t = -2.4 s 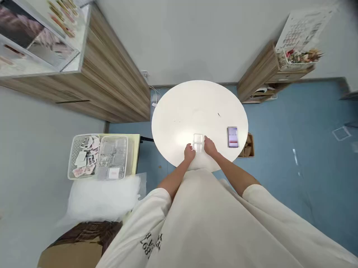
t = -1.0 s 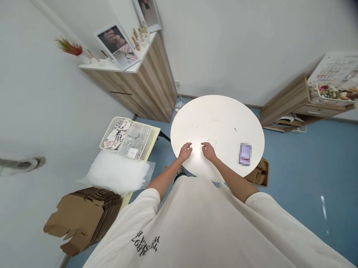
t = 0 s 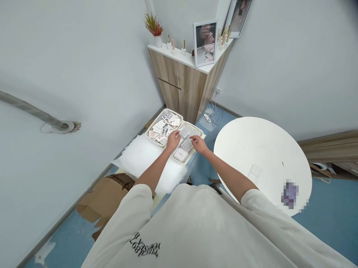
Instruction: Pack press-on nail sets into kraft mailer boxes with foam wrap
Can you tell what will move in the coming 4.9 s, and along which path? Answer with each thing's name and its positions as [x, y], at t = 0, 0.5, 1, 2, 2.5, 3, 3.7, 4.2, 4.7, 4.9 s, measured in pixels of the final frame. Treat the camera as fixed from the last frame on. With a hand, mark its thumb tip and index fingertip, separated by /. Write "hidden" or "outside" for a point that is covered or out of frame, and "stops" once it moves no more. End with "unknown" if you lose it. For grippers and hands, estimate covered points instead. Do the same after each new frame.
card of pink press-on nails: hidden hidden [166, 126] [209, 134] [263, 163] [279, 179] [273, 179] [266, 181] stops
left hand: [179, 136]/[181, 132] [173, 128]/[173, 125] [175, 125]/[173, 124] [203, 136]/[202, 134] [252, 162]/[253, 159] [268, 173]/[266, 174] [257, 173]/[256, 172] [254, 181]/[253, 178] stops
right hand: [193, 141]/[189, 139] [187, 136]/[184, 134] [191, 134]/[188, 132] [211, 137]/[209, 136] [259, 164]/[256, 162] [272, 178]/[269, 175] [269, 183]/[267, 182] [262, 187]/[259, 184] stops

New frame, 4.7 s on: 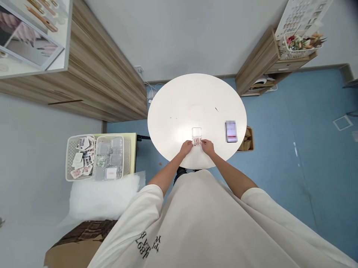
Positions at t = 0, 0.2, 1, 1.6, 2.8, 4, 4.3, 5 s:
clear plastic hinged case: [196, 136] [196, 136] [197, 137] [196, 138] [196, 139] [165, 134] stops
card of pink press-on nails: [196, 141] [197, 141] [197, 140] [197, 140] [196, 140] [165, 134] stops
left hand: [193, 145]/[193, 142] [194, 144]/[193, 142] [193, 135]/[191, 130] [192, 139]/[192, 135] [192, 155]/[196, 147] [161, 151]/[165, 140] [159, 153]/[163, 142] [165, 182]/[164, 170]
right hand: [203, 144]/[200, 141] [203, 144]/[200, 142] [202, 136]/[202, 131] [204, 134]/[201, 132] [202, 152]/[199, 143] [169, 149]/[168, 139] [171, 150]/[171, 140] [177, 174]/[173, 165]

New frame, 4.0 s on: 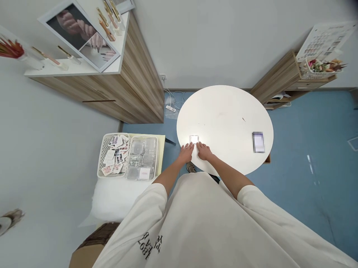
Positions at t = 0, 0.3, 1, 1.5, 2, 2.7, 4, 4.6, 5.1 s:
white foam wrap sheet: hidden hidden [129, 193] [129, 193] [129, 193] [130, 192] [180, 172] [214, 151] [222, 142]
left hand: [191, 155]/[195, 145] [190, 157]/[194, 146] [197, 186]/[196, 174] [175, 206]/[173, 195] [157, 212]/[154, 201] [153, 211]/[154, 211] [190, 185]/[190, 178] [216, 167]/[216, 162] [218, 160]/[219, 150]
right hand: [199, 154]/[197, 143] [202, 155]/[200, 145] [209, 179]/[204, 170] [192, 194]/[187, 184] [174, 204]/[171, 194] [162, 203]/[162, 198] [217, 168]/[212, 160] [238, 142]/[231, 137] [233, 154]/[228, 148]

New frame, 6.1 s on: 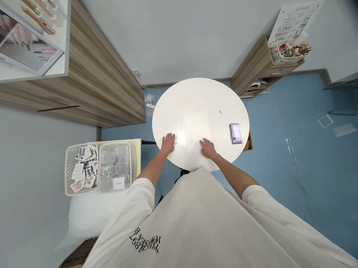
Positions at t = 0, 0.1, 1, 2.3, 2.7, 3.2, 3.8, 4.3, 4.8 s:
clear plastic hinged case: [173, 138] [173, 139] [200, 148] [201, 148] [204, 148] hidden hidden hidden hidden
card of pink press-on nails: [173, 138] [173, 139] [201, 148] hidden hidden hidden hidden hidden hidden
left hand: [171, 145]/[174, 136] [170, 145]/[174, 136] [200, 153]/[203, 145] [199, 155]/[204, 151] [197, 153]/[202, 148] [198, 155]/[201, 150] [199, 152]/[200, 151] [196, 150]/[201, 142] [196, 149]/[200, 141]
right hand: [203, 149]/[201, 141] [204, 149]/[202, 142] [211, 164]/[208, 159] [208, 145]/[207, 145] [212, 148]/[208, 143] [207, 154]/[203, 150] [206, 152]/[203, 150] [203, 142]/[202, 141] [204, 149]/[203, 141]

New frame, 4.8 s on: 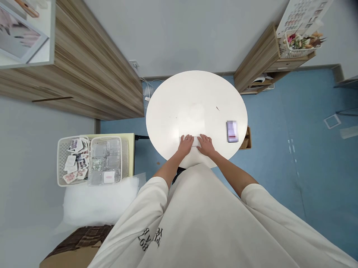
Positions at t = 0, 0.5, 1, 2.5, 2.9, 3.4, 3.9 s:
white foam wrap sheet: [194, 130] [193, 135] [193, 134] [188, 135] [185, 138] [185, 137] [188, 135]
left hand: [189, 146]/[195, 138] [192, 153]/[193, 150] [189, 151]/[191, 139] [187, 154]/[193, 145] [181, 150]/[181, 142] [182, 147]/[177, 144] [188, 148]/[185, 145]
right hand: [198, 146]/[197, 138] [198, 152]/[196, 149] [200, 144]/[200, 137] [195, 147]/[195, 144] [195, 148]/[192, 142] stops

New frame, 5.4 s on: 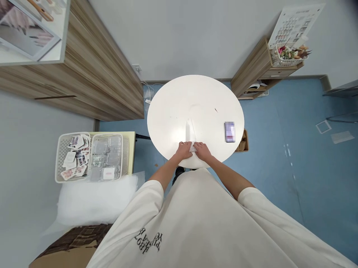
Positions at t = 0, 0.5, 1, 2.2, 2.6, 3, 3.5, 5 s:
white foam wrap sheet: [191, 138] [190, 136] [189, 133] [190, 134] [188, 134] [183, 133] [160, 131] [160, 147]
left hand: [190, 153]/[193, 145] [189, 144]/[188, 140] [187, 149]/[189, 138] [185, 143]/[185, 134] [186, 150]/[192, 140] [182, 148]/[188, 138] [160, 145]/[165, 134] [161, 193]/[156, 182]
right hand: [197, 152]/[192, 147] [195, 142]/[193, 139] [194, 140]/[193, 133] [194, 135]/[193, 133] [195, 135]/[194, 133] [191, 139]/[187, 136] [168, 139]/[164, 133] [168, 177]/[163, 175]

